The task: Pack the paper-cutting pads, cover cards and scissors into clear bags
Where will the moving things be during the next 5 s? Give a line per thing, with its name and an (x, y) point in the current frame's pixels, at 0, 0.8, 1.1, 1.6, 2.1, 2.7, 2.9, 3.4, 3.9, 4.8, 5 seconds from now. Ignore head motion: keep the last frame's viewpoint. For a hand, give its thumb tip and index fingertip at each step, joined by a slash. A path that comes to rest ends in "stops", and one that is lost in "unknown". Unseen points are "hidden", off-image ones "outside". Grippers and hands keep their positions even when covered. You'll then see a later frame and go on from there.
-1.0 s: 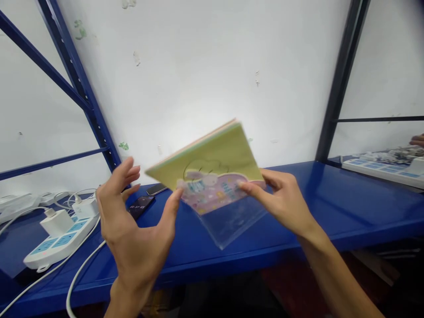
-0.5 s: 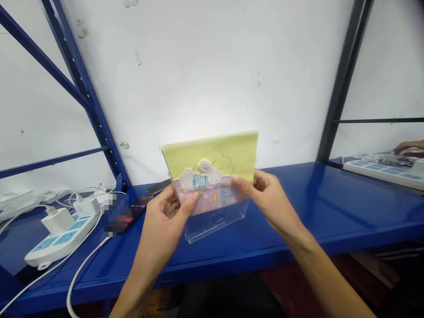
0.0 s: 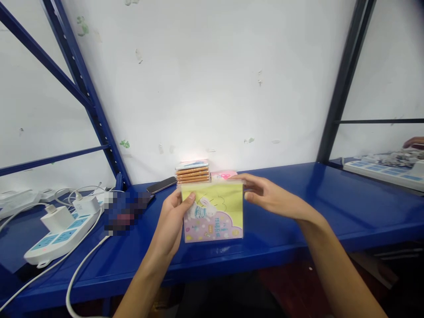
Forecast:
yellow paper pad with purple cover card: (213, 212) (211, 215) (211, 215) (211, 215) (211, 216) (216, 218) (217, 218) (220, 218) (220, 219) (220, 221) (225, 238)
clear plastic bag: (213, 214) (211, 214) (211, 214) (211, 215) (211, 215) (216, 216) (217, 217) (220, 217) (220, 217) (220, 220) (225, 237)
orange scissors: hidden (276, 211) (272, 208) (263, 180) (246, 202) (231, 194) (231, 193) (229, 195) (224, 212) (227, 234) (230, 245)
left hand: (201, 193)/(198, 180) (197, 189)/(195, 192) (196, 189)/(194, 191) (197, 193)/(194, 192) (197, 189)/(193, 188) (207, 193)/(200, 190) (209, 195)/(201, 190) (210, 197)/(203, 191) (209, 196)/(203, 192) (206, 197)/(200, 192) (204, 212)/(203, 211)
right hand: (238, 192)/(226, 180) (253, 203)/(254, 196) (257, 201)/(262, 206) (253, 173)/(255, 180) (236, 210)/(229, 201) (234, 194)/(228, 195) (236, 194)/(225, 197) (230, 196)/(226, 187) (228, 197)/(217, 185) (232, 191)/(228, 188) (233, 204)/(231, 209)

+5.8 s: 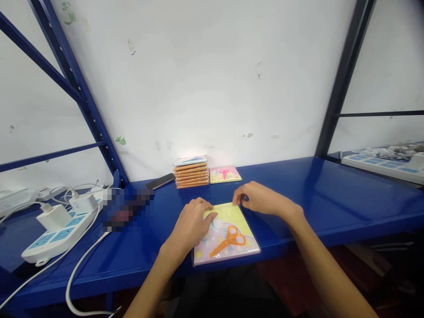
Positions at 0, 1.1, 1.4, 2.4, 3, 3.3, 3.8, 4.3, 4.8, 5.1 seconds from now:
yellow paper pad with purple cover card: (225, 233) (225, 234) (225, 234) (224, 233) (224, 230) (222, 227) (217, 216) (239, 182) (225, 172) (224, 172)
clear plastic bag: (225, 232) (225, 233) (225, 233) (224, 232) (224, 230) (222, 227) (217, 216) (239, 182) (225, 172) (224, 172)
orange scissors: (229, 239) (230, 240) (229, 240) (229, 239) (230, 238) (227, 237) (219, 222) (245, 187) (226, 175) (224, 175)
left hand: (213, 211)/(214, 210) (204, 216)/(207, 217) (213, 220)/(218, 213) unknown
right hand: (246, 201)/(235, 207) (249, 201)/(236, 207) (237, 208)/(221, 212) (246, 203)/(232, 207) (238, 212)/(255, 229) (234, 211)/(245, 224) (220, 207)/(233, 206) (249, 173)/(257, 173) (236, 166)/(238, 166) (226, 168)/(227, 161)

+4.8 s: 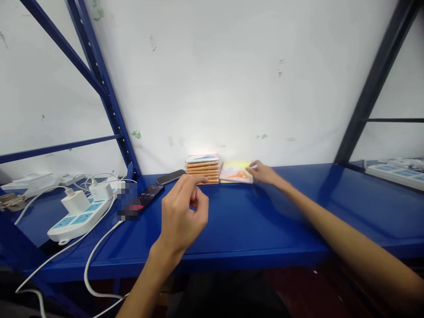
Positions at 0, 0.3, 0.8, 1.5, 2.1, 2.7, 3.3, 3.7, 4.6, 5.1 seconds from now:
pink paper pad: (202, 158) (202, 158) (204, 159) (201, 179) (197, 184) (208, 189) (204, 181) (202, 175) (231, 192) (237, 187)
white and blue cover card: (201, 157) (201, 157) (200, 159) (192, 181) (190, 185) (201, 200) (201, 195) (201, 191) (213, 204) (220, 200)
blue scissors: (203, 158) (203, 158) (202, 160) (196, 189) (197, 187) (204, 207) (203, 202) (203, 198) (213, 207) (219, 199)
clear plastic bag: (202, 158) (202, 158) (204, 159) (199, 181) (195, 184) (207, 196) (206, 189) (205, 184) (226, 201) (221, 198)
left hand: (197, 190)/(210, 183) (194, 192)/(207, 184) (187, 189)/(198, 179) (191, 180)/(191, 172) (190, 182)/(189, 174) (197, 189)/(194, 188) unknown
right hand: (250, 166)/(253, 166) (240, 167)/(241, 160) (209, 166)/(207, 161) (201, 205)/(188, 195) (214, 176)/(211, 172) (230, 201)/(233, 207) unknown

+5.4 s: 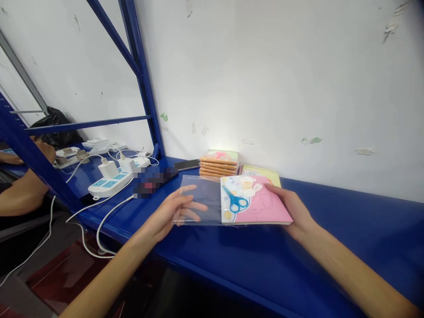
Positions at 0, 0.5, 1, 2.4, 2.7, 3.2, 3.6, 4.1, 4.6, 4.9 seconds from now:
pink paper pad: (256, 201) (270, 192) (245, 209) hidden (345, 223) stops
white and blue cover card: (238, 198) (250, 187) (230, 204) (262, 229) (259, 230) (259, 229) (261, 216) (264, 211) (268, 218) (268, 218)
blue scissors: (235, 201) (220, 215) stops
clear plastic bag: (202, 201) (191, 200) (186, 202) (186, 202) (186, 202) (186, 202) (186, 202) (195, 193) (201, 199) (201, 199)
left hand: (196, 196)/(197, 187) (180, 191)/(175, 177) (222, 215)/(222, 230) (234, 262)/(239, 238) (227, 249)/(233, 232) (206, 235)/(205, 213) (216, 235)/(218, 216) (216, 226)/(220, 207) (215, 167)/(224, 159) (212, 169)/(218, 169)
right hand: (262, 187)/(256, 185) (278, 179)/(268, 177) (251, 189)/(245, 189) unknown

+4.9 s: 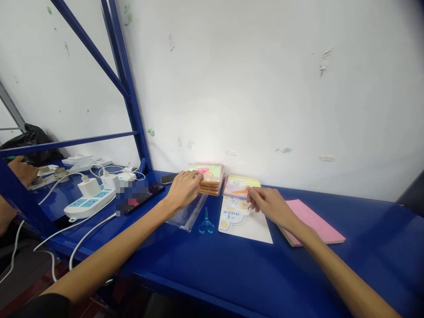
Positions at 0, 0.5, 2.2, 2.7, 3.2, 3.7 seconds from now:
green paper pad: (205, 172) (199, 217) hidden (252, 191) (243, 195) (208, 219)
white and orange cover card: (205, 175) (192, 224) hidden (235, 189) (225, 193) (197, 218)
pink scissors: (203, 170) (197, 207) hidden (207, 209) stops
clear plastic bag: (205, 172) (197, 219) (174, 216) (171, 212) (172, 219) (172, 219)
left hand: (196, 181)/(202, 181) (180, 225)/(187, 225) (156, 209)/(160, 210) (157, 203)/(161, 200) (164, 206)/(172, 209) (192, 230)/(195, 247)
right hand: (247, 187)/(249, 203) (234, 199)/(233, 189) unknown

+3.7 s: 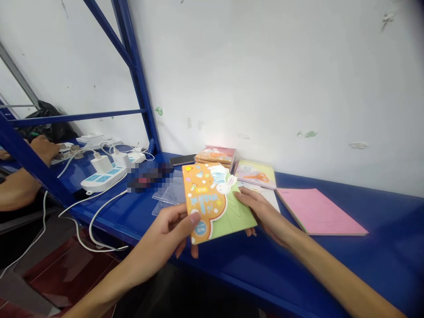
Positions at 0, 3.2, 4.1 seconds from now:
green paper pad: (219, 201) (355, 277) (355, 277)
white and orange cover card: (207, 200) (260, 266) (260, 266)
left hand: (205, 210)/(207, 227) (171, 188)/(167, 199) (171, 188)/(168, 199)
right hand: (233, 192)/(229, 198) (346, 190)/(357, 204) (348, 192)/(356, 205)

